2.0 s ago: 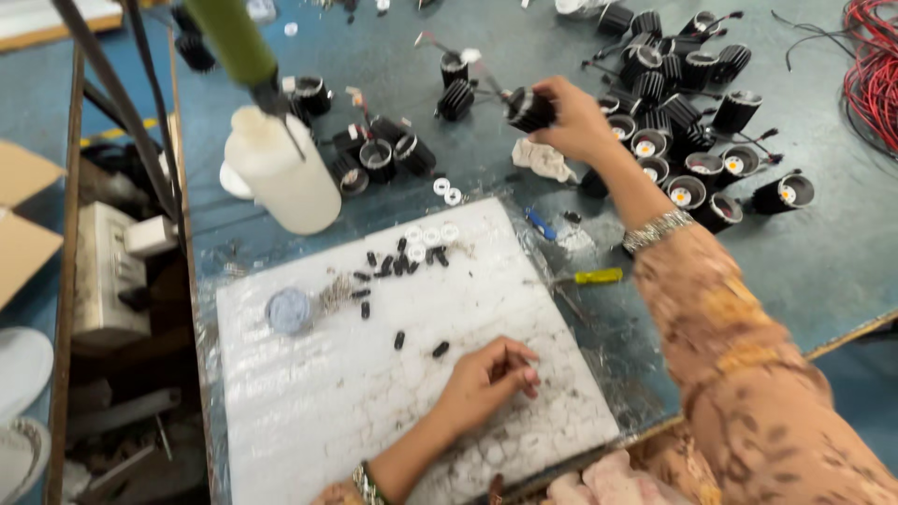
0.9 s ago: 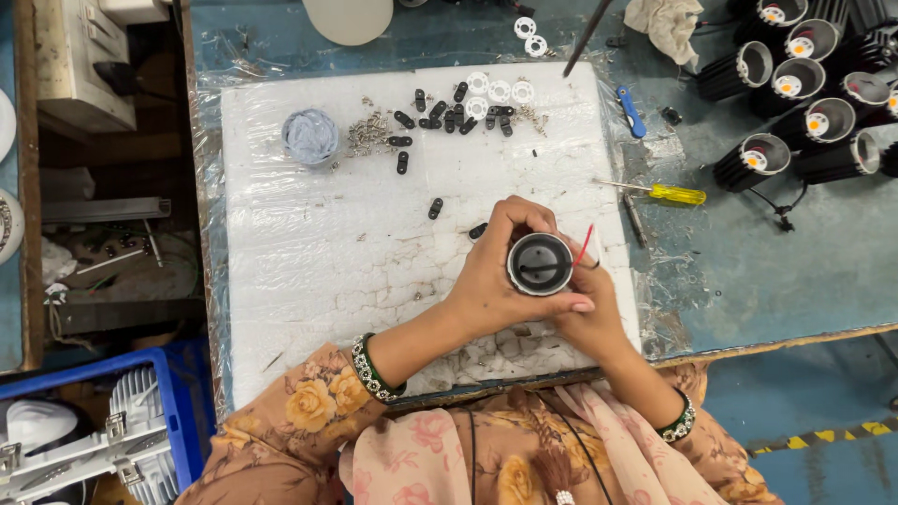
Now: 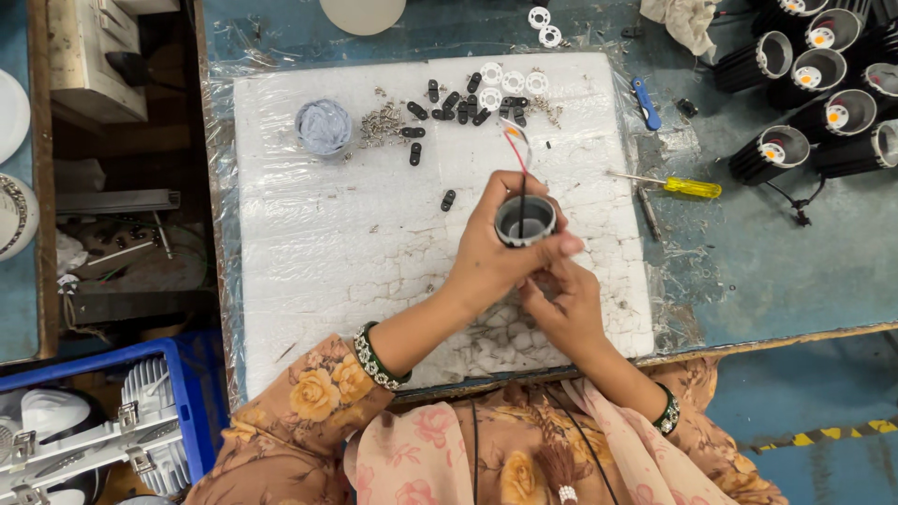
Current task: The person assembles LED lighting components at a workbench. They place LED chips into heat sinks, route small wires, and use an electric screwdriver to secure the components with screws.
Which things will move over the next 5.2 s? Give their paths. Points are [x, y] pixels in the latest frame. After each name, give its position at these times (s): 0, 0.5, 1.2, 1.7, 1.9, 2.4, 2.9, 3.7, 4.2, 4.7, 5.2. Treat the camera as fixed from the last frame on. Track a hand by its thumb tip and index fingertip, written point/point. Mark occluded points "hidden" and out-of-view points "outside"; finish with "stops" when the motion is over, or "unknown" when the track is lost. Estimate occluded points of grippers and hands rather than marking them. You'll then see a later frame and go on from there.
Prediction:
black finned heat sink with cable: [526, 223] [524, 234] [522, 233] [553, 278] [549, 276] [547, 262] [544, 253] [541, 253] [551, 264] [565, 274] [559, 269]
wired LED chip with orange center: [514, 129] [499, 170] [511, 200] [565, 269] [564, 262] [553, 240] [546, 232] [538, 229] [557, 246] [589, 259] [581, 261]
left hand: [572, 246]/[542, 197] [569, 253]/[544, 226] [565, 252]/[546, 227] [591, 315]/[576, 271] [587, 308]/[572, 265] [585, 291]/[560, 256] [584, 279]/[557, 249] [578, 282]/[560, 241] [579, 288]/[572, 252] [585, 311]/[585, 246] [570, 275]/[558, 266]
right hand: [529, 284]/[527, 266] [520, 293]/[523, 289] [515, 302]/[518, 291] [538, 300]/[537, 290] [541, 304]/[534, 298] [538, 314]/[523, 316] [533, 305]/[522, 306] [527, 338]/[526, 316] [578, 283]/[584, 239] [585, 262]/[597, 242] [581, 270]/[592, 256]

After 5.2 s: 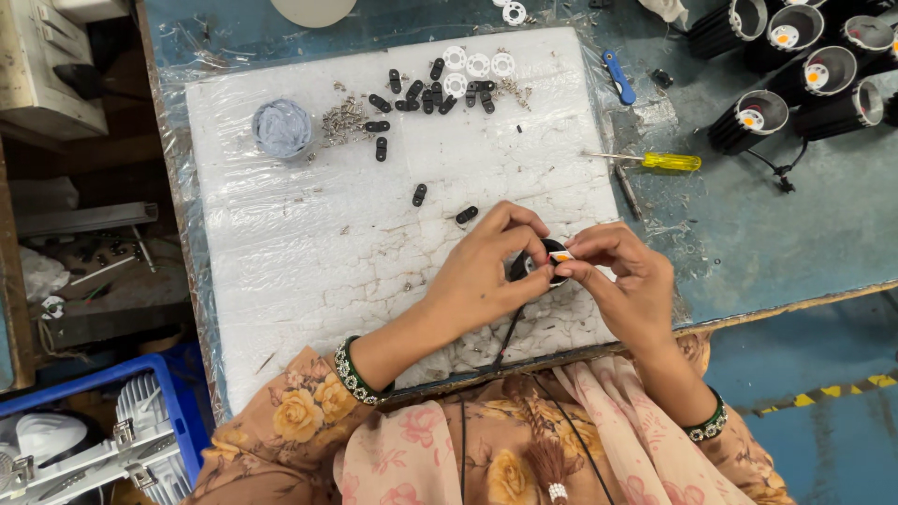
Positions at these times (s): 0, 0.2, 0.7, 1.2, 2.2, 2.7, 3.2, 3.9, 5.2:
black finned heat sink with cable: [540, 265] [540, 263] [531, 265] [529, 264] [522, 270] [522, 270] [522, 270] [522, 270] [527, 279]
wired LED chip with orange center: [561, 257] [552, 257] [552, 255] [546, 255] [536, 254] [537, 252] [537, 247] [540, 258] [543, 263]
white plastic LED holder ring: [514, 13] [514, 13] [514, 13] [514, 13] hidden hidden [491, 30] [419, 93] [538, 265]
left hand: [549, 274]/[537, 264] [540, 276]/[525, 266] [532, 268]/[529, 254] [533, 264]/[521, 255] [508, 7]/outside [502, 17]/outside [510, 38]/[499, 21] [428, 87]/[412, 79] [540, 268]/[533, 254]
right hand: [563, 264]/[573, 249] [562, 270]/[568, 261] [561, 263]/[565, 249] [554, 262]/[557, 252] [549, 263]/[547, 259] [549, 260]/[546, 256] [551, 253]/[544, 251] [553, 265]/[545, 263] [555, 267]/[579, 242]

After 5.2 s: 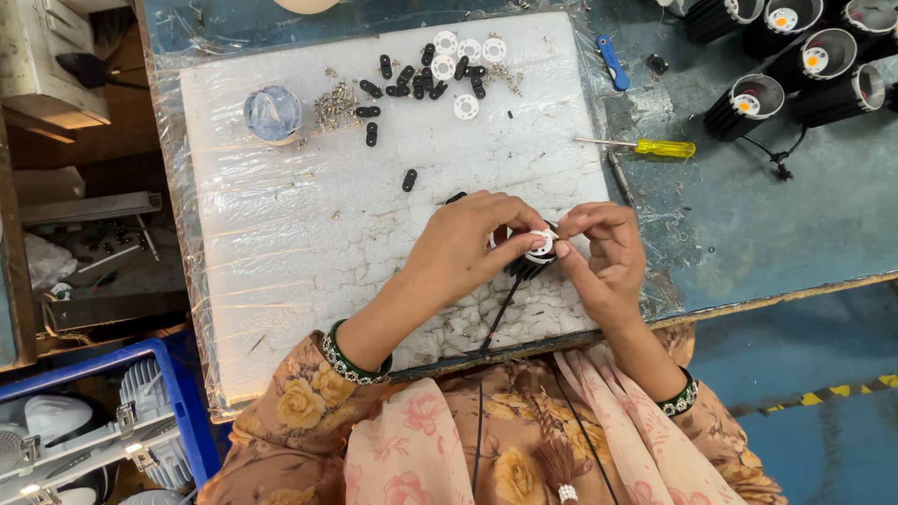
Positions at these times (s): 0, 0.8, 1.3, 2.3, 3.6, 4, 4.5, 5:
white plastic LED holder ring: [542, 243] [542, 231] [546, 225] [555, 228] [554, 229] [554, 232] [547, 231] [547, 232]
left hand: [542, 243]/[537, 230] [541, 231]/[530, 217] [540, 227]/[532, 213] [549, 230]/[538, 222] [546, 253]/[550, 220] [549, 244]/[547, 231] [543, 240]/[540, 228] [546, 242]/[543, 219]
right hand: [559, 245]/[583, 220] [568, 231]/[565, 226] [568, 226]/[563, 226] [570, 228]/[565, 226] [569, 230]/[567, 228] [570, 235]/[574, 229] [569, 234]/[566, 220] [559, 233]/[567, 222]

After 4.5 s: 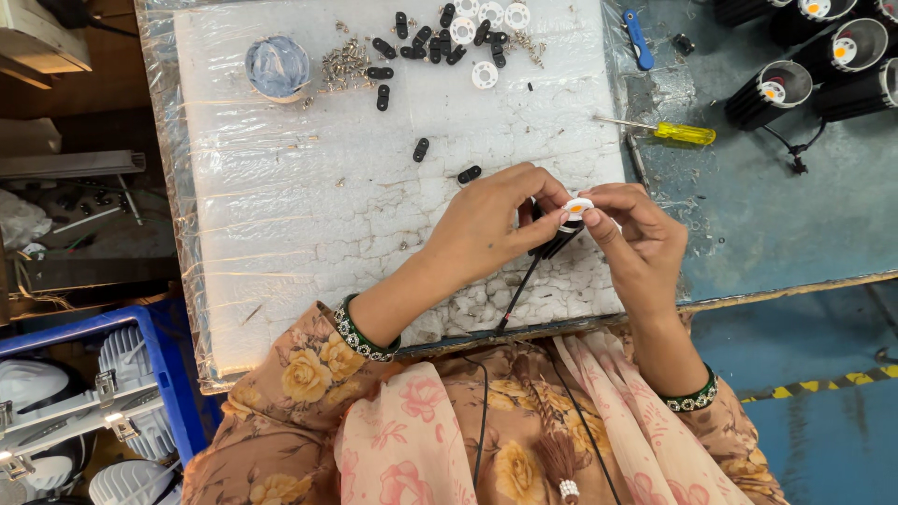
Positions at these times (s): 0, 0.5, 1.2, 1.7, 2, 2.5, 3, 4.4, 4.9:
wired LED chip with orange center: [577, 209] [580, 209] [579, 209] [577, 208] [580, 206] [575, 211] [577, 214] [563, 242] [562, 235]
white plastic LED holder ring: [577, 208] [580, 208] [579, 208] [578, 206] [580, 206] [577, 209] [577, 214] [563, 242] [562, 235]
left hand: [564, 218]/[560, 205] [567, 220]/[565, 197] [562, 217]/[554, 207] [566, 216]/[555, 205] [566, 218]/[560, 204] [566, 217]/[561, 203] [565, 219]/[555, 207] [544, 247]/[541, 234] [549, 245]/[539, 229]
right hand: [588, 214]/[586, 200] [578, 213]/[588, 201] [577, 218]/[589, 193] [587, 212]/[587, 200] [591, 212]/[591, 201] [580, 219]/[591, 198] [590, 213]/[590, 204] [571, 235]/[584, 234] [425, 92]/[419, 70]

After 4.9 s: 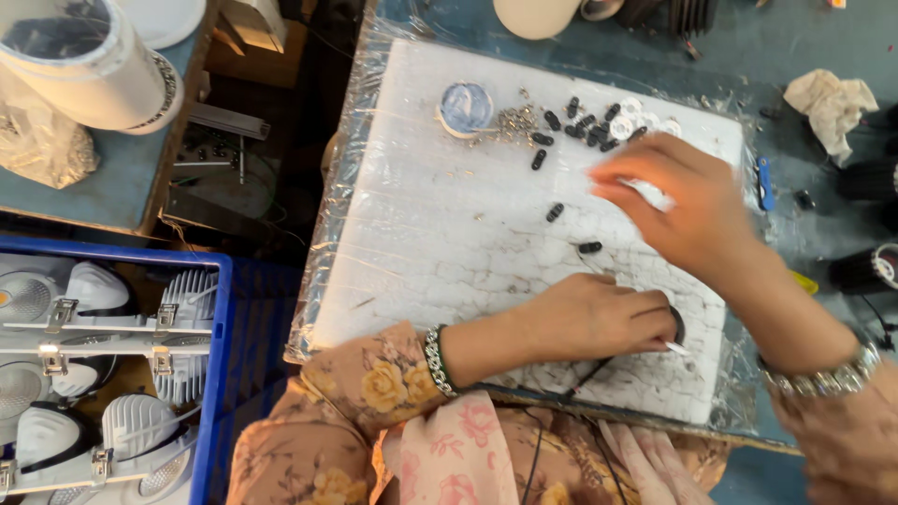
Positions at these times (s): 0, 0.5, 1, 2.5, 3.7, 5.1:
white plastic LED holder ring: [676, 348] [678, 335] [676, 335] [673, 329] [673, 328] [680, 331]
thin paste applicator stick: hidden hidden [471, 98] [466, 108] [488, 68] [499, 57]
left hand: [660, 352]/[654, 335] [666, 341]/[657, 322] [663, 341]/[658, 321] [662, 330]/[658, 316] [662, 331]/[658, 316] [671, 333]/[668, 320]
right hand: [603, 191]/[609, 174] [482, 116]/[487, 105] [483, 92]/[482, 89] [483, 109]/[475, 109] [512, 46]/[511, 43] [522, 47]/[520, 50]

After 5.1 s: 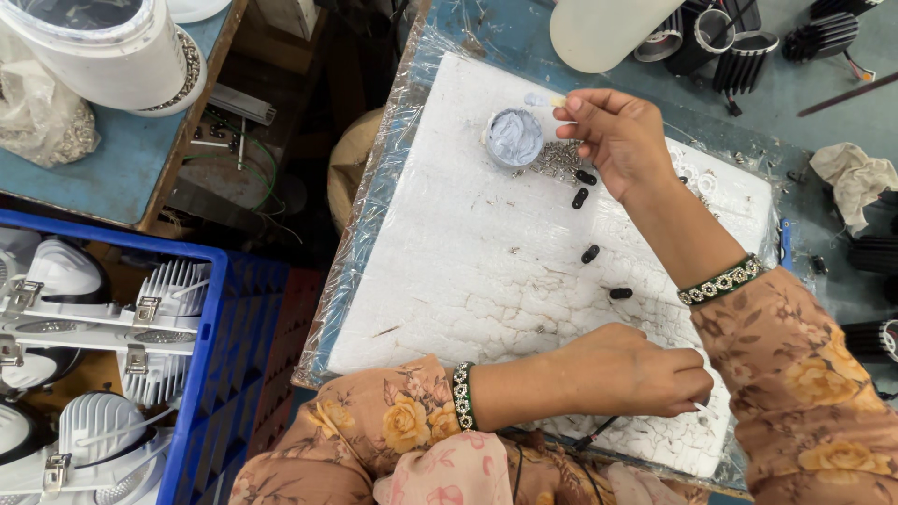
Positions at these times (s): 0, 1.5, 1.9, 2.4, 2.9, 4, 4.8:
thin paste applicator stick: [549, 104] [724, 417] [690, 422] [681, 423] [678, 427] [694, 424] [719, 432]
left hand: [691, 409]/[688, 395] [671, 417]/[688, 408] [669, 418]/[679, 404] [670, 416]/[676, 403] stops
right hand: [576, 99]/[570, 101] [756, 436]/[763, 431] [724, 439]/[730, 434] [712, 442]/[722, 435] [704, 444]/[721, 437] [732, 442]/[734, 444] [761, 442]/[759, 450]

